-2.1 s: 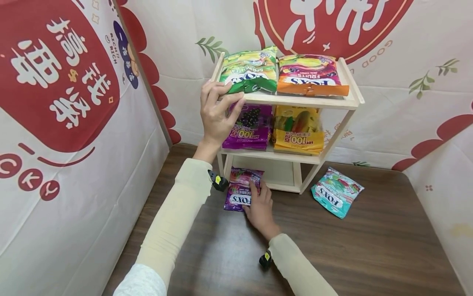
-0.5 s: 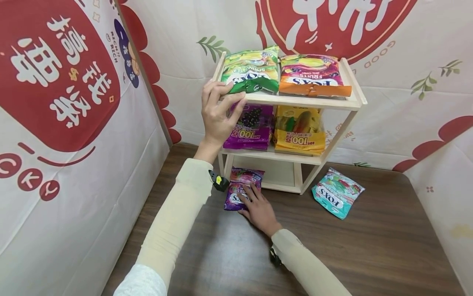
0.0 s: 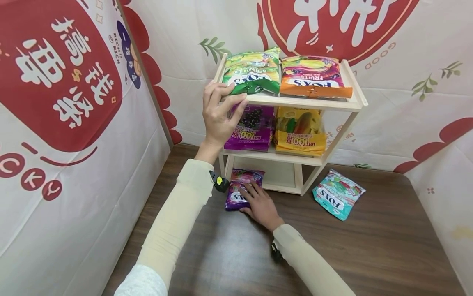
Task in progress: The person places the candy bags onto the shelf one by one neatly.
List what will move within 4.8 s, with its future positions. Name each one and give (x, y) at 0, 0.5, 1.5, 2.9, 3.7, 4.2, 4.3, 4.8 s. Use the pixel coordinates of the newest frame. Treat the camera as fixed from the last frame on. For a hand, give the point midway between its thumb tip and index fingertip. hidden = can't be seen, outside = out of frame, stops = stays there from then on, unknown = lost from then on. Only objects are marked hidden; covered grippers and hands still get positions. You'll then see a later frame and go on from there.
purple Fox's berries candy bag: (244, 189) (245, 184) (246, 185) (245, 177) stops
right hand: (247, 198) (249, 191) (246, 198) (246, 189) (245, 183) (244, 184) (244, 186) (242, 188)

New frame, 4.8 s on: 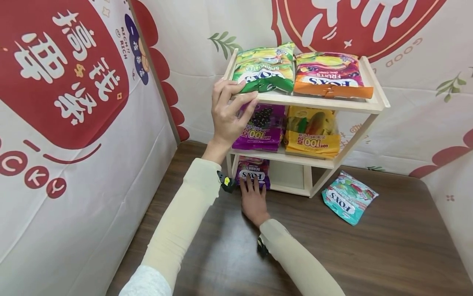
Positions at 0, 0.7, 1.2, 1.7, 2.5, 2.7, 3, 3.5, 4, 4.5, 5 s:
right hand: (249, 186) (250, 183) (251, 181) (251, 184) (250, 194) (256, 195) (270, 199) (298, 209) (322, 212) (344, 212) (348, 210)

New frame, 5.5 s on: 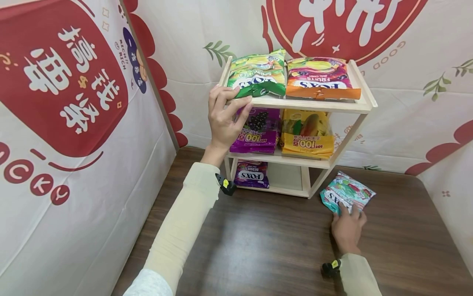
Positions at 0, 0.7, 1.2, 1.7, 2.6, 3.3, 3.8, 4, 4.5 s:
teal Fox's mint candy bag: (347, 197) (346, 197) (344, 201) (343, 208) (335, 224) (325, 239) (315, 240) (308, 237) (298, 234)
right hand: (347, 209) (364, 211) (363, 215) (363, 223) (356, 241) (347, 258) (339, 259) (334, 256) (324, 249)

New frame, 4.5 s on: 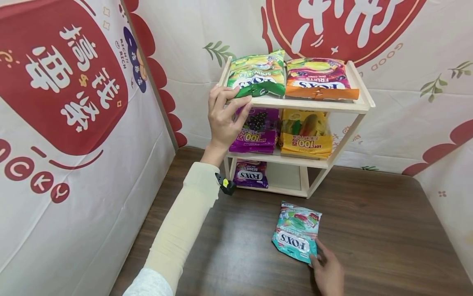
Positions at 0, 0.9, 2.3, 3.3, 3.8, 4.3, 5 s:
teal Fox's mint candy bag: (296, 233) (286, 227) (285, 227) (285, 227) (283, 224) (284, 221) (287, 215)
right hand: (322, 248) (313, 239) (309, 226) (311, 225) (309, 222) (309, 219) (311, 209)

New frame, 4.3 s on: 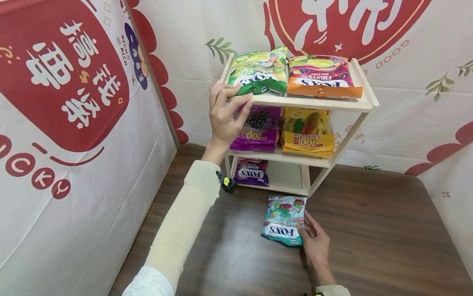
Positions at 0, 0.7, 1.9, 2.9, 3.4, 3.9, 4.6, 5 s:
teal Fox's mint candy bag: (285, 220) (288, 214) (289, 201) stops
right hand: (310, 218) (312, 208) (309, 196) (310, 201) (310, 205) (295, 216) (293, 210) (294, 207)

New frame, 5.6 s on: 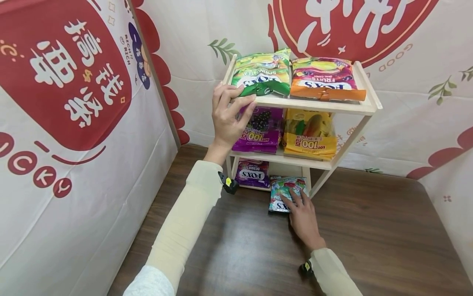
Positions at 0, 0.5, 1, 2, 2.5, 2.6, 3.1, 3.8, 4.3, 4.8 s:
teal Fox's mint candy bag: (288, 195) (289, 195) (289, 191) (288, 187) (288, 187) (288, 187) (288, 187) (287, 181) stops
right hand: (294, 203) (292, 210) (295, 203) (292, 203) (290, 207) (290, 207) (292, 204) (292, 196) (293, 191) (292, 188)

